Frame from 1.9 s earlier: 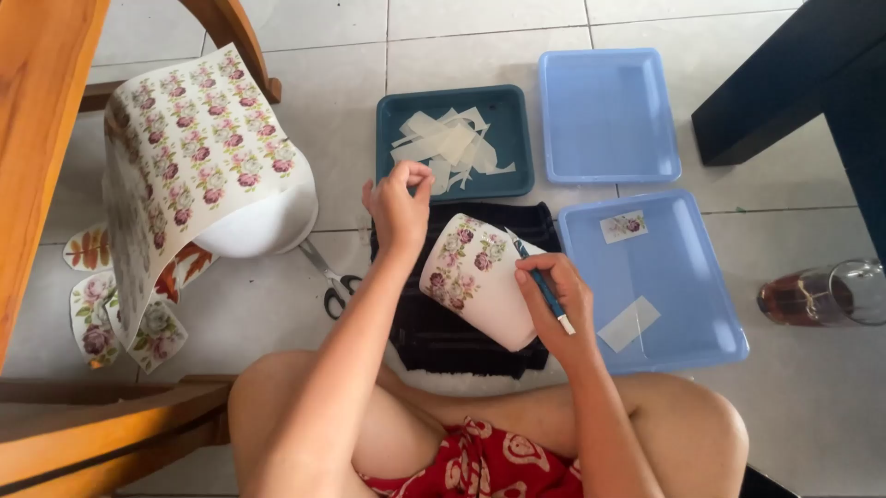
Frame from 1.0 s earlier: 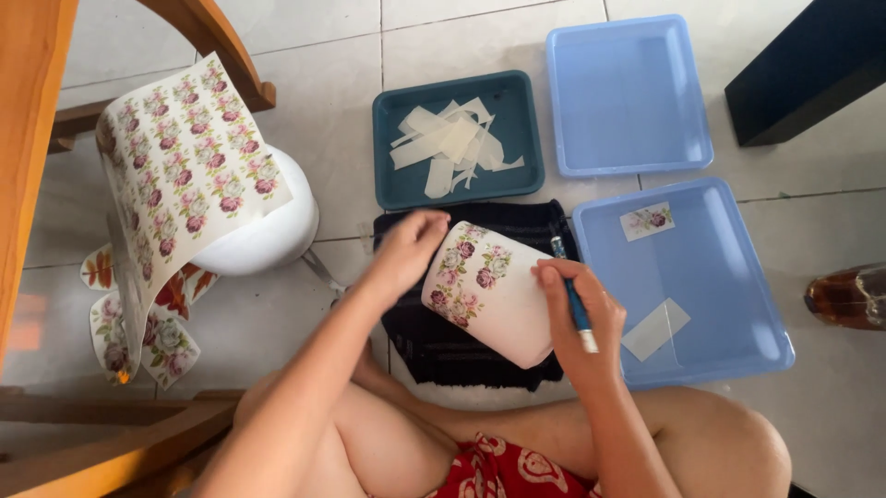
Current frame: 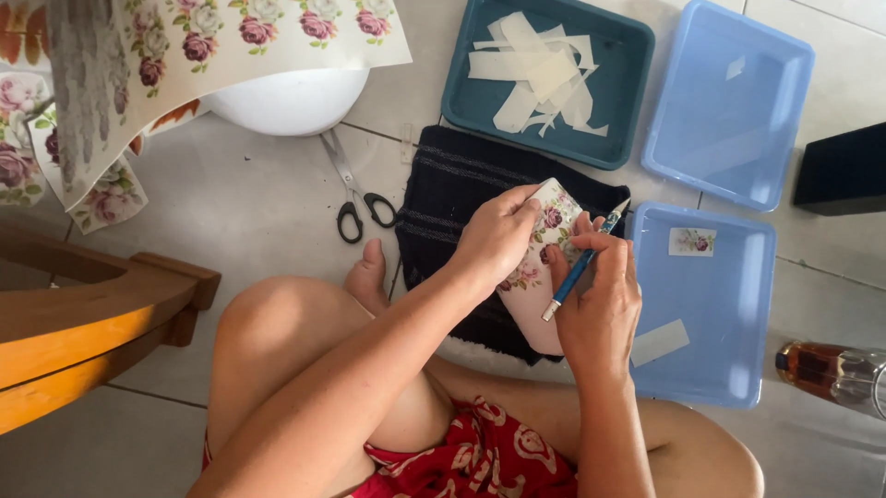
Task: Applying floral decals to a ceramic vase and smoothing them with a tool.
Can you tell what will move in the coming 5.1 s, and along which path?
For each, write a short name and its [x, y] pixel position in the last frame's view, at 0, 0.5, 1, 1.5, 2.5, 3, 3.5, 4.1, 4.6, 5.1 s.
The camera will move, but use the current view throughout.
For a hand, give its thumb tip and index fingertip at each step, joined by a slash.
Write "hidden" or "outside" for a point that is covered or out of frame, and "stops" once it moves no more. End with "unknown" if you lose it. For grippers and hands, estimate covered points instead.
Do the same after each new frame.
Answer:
blue craft knife: [584, 261] [574, 285] [577, 275] [600, 270] [647, 279] [638, 329] [631, 307] [605, 263] [619, 279] [582, 295]
left hand: [541, 204]/[550, 190] [534, 200]/[542, 188] [538, 198]/[544, 186] [541, 262]/[544, 179] [543, 241]/[544, 179] [555, 245]/[544, 177] [554, 243]/[545, 177] [539, 211]/[548, 186] [546, 209]/[553, 197] [547, 200]/[561, 179]
right hand: [550, 246]/[578, 245] [547, 256]/[562, 259] [547, 252]/[569, 264] [569, 248]/[595, 259] [646, 256]/[640, 258] [632, 293]/[622, 292] [627, 272]/[621, 262] [576, 237]/[595, 221] [586, 258]/[602, 237] [548, 281]/[556, 250]

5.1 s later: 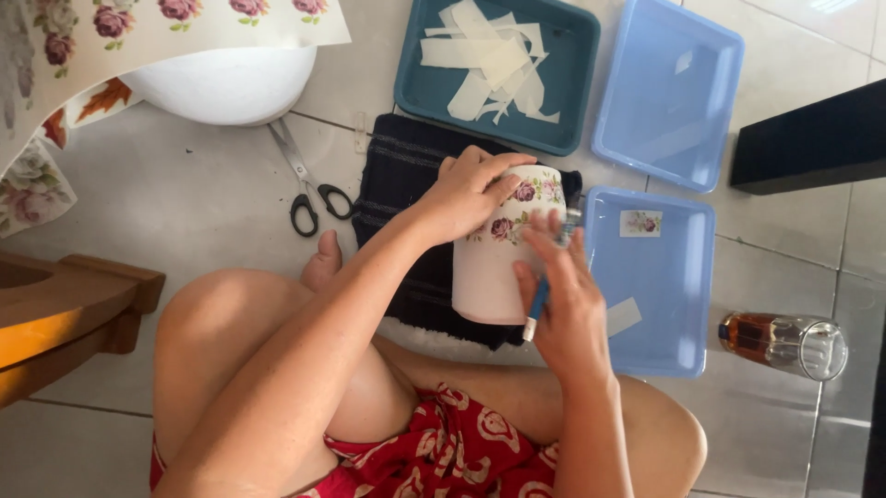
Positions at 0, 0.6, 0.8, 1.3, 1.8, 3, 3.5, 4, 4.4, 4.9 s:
blue craft knife: [550, 273] [634, 289] [621, 275] [601, 267] [600, 257] [610, 273] [618, 272] [622, 230] [623, 235] [627, 273]
left hand: [512, 180]/[525, 160] [509, 251]/[511, 224] [522, 255]/[511, 235] [525, 252]/[518, 228] [529, 254]/[517, 225] [527, 252]/[521, 227] [525, 252]/[520, 227] [525, 251]/[522, 227] [524, 253]/[520, 228] [525, 233]/[538, 225]
right hand: [517, 260]/[524, 229] [655, 274]/[620, 245] [601, 245]/[584, 241] [568, 244]/[573, 241] [564, 246]/[568, 241] [577, 263]/[577, 256] [584, 265]/[584, 259] [593, 237]/[602, 228] [597, 238]/[605, 230] [614, 248]/[623, 245]

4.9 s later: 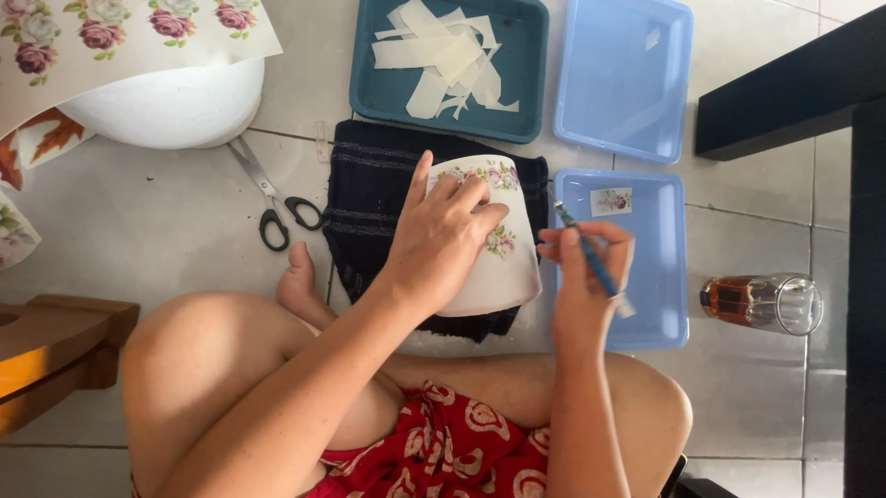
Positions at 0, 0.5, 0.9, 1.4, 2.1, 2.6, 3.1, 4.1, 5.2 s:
white ceramic vase with floral decals: [480, 235] [471, 236] [474, 238] [483, 239] [495, 239] [504, 238] [488, 237] [485, 237] [492, 233]
blue craft knife: [590, 255] [541, 269] [548, 269] [556, 269] [566, 266] [606, 271] [568, 279] [565, 289] [579, 198]
left hand: [486, 225]/[497, 215] [485, 203]/[489, 211] [475, 157]/[473, 150] [413, 88]/[410, 108] [419, 106]/[426, 88] [506, 265]/[512, 234] [502, 269]/[501, 229] [496, 262]/[499, 225] [500, 259]/[505, 223]
right hand: [574, 230]/[583, 226] [483, 263]/[530, 251] [489, 265]/[537, 253] [494, 267]/[545, 250] [504, 274]/[557, 245] [629, 252]/[594, 232] [545, 257]/[547, 256] [543, 269]/[544, 269] [552, 215]/[559, 197]

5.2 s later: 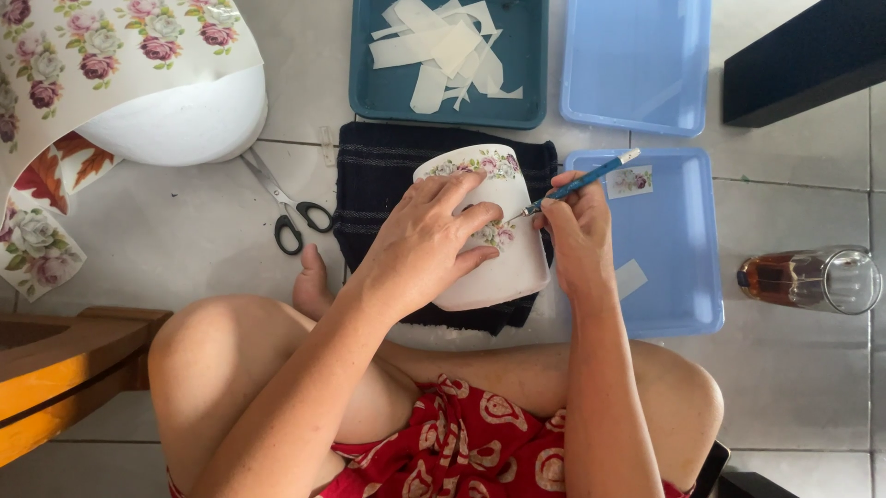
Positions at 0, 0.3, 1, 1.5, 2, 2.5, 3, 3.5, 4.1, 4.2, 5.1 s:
blue craft knife: [576, 184] [571, 172] [578, 181] [598, 252] [585, 252] [606, 246] [567, 266] [554, 264] [556, 264] [555, 263] [607, 265]
left hand: [492, 252]/[493, 216] [492, 252]/[493, 215] [487, 250]/[494, 220] [488, 250]/[497, 205] [489, 254]/[491, 197] [491, 244]/[510, 204] [484, 202]/[495, 201] [485, 165]/[484, 177] [515, 249]/[540, 178] [517, 252]/[547, 185] [483, 254]/[463, 218]
right hand: [549, 204]/[555, 185] [543, 200]/[547, 167] [555, 201]/[559, 177] [567, 232]/[582, 238] [553, 233]/[562, 239] [587, 226]/[592, 231] [526, 238]/[546, 224] [490, 262]/[540, 232] [495, 262]/[544, 229] [499, 260]/[544, 229] [624, 232]/[615, 217]

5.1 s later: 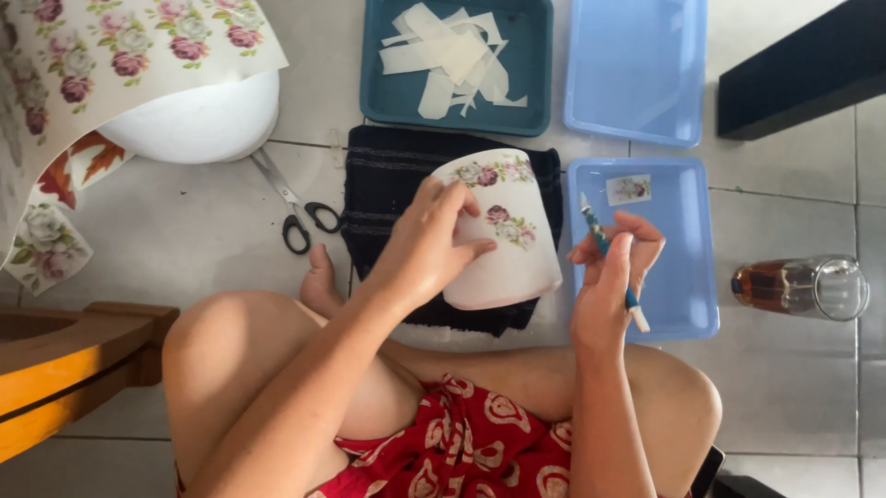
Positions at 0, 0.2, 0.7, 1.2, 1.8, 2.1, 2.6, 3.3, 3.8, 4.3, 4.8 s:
blue craft knife: [612, 263] [558, 274] [552, 272] [549, 269] [562, 268] [569, 273] [554, 291] [594, 267] [601, 280] [558, 249] [608, 254]
left hand: [491, 251]/[472, 216] [495, 245]/[468, 234] [479, 221]/[470, 226] [482, 220]/[467, 225] [482, 219]/[466, 222] [480, 217]/[466, 222] [481, 216]/[466, 221] [481, 216]/[467, 222] [476, 215]/[464, 219] [486, 232]/[469, 218] [500, 292]/[498, 242]
right hand: [629, 231]/[620, 216] [533, 248]/[545, 240] [525, 246]/[526, 243] [524, 247]/[521, 244] [531, 249]/[530, 245] [536, 249]/[535, 247] [531, 268]/[528, 264] [558, 255]/[559, 251] [565, 269]/[566, 264] [505, 254]/[527, 222] [598, 230]/[596, 205]

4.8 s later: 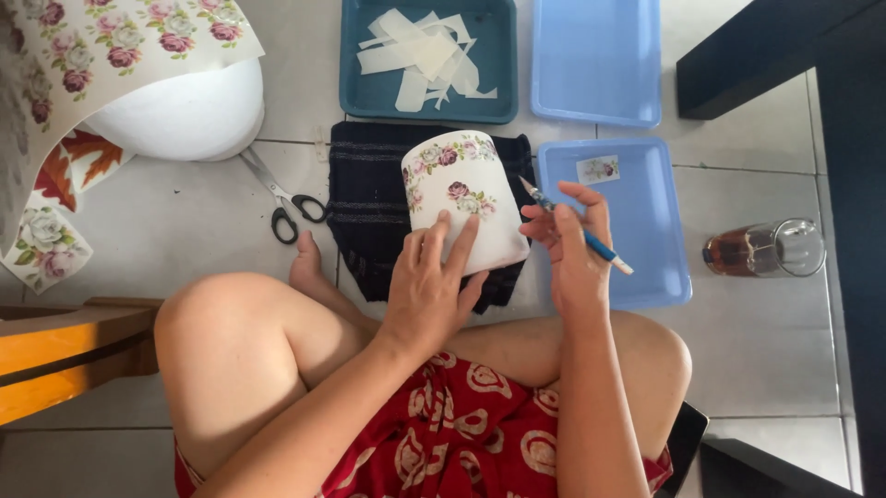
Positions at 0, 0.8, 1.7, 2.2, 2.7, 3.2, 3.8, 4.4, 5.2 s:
blue craft knife: [577, 228] [556, 223] [554, 221] [562, 216] [556, 213] [560, 221] [562, 235] [558, 232] [561, 211]
left hand: [481, 267]/[475, 218] [486, 271]/[482, 224] [482, 271]/[478, 220] [482, 272]/[478, 221] [481, 268]/[487, 215] [488, 273]/[484, 241] [465, 268]/[478, 262] [466, 233]/[496, 209] [463, 234]/[491, 208]
right hand: [566, 206]/[564, 186] [517, 220]/[514, 215] [524, 216]/[524, 219] [529, 216]/[530, 214] [529, 199]/[521, 189] [519, 213]/[533, 195] [529, 217]/[531, 224] [522, 217]/[526, 221] [523, 210]/[524, 203]

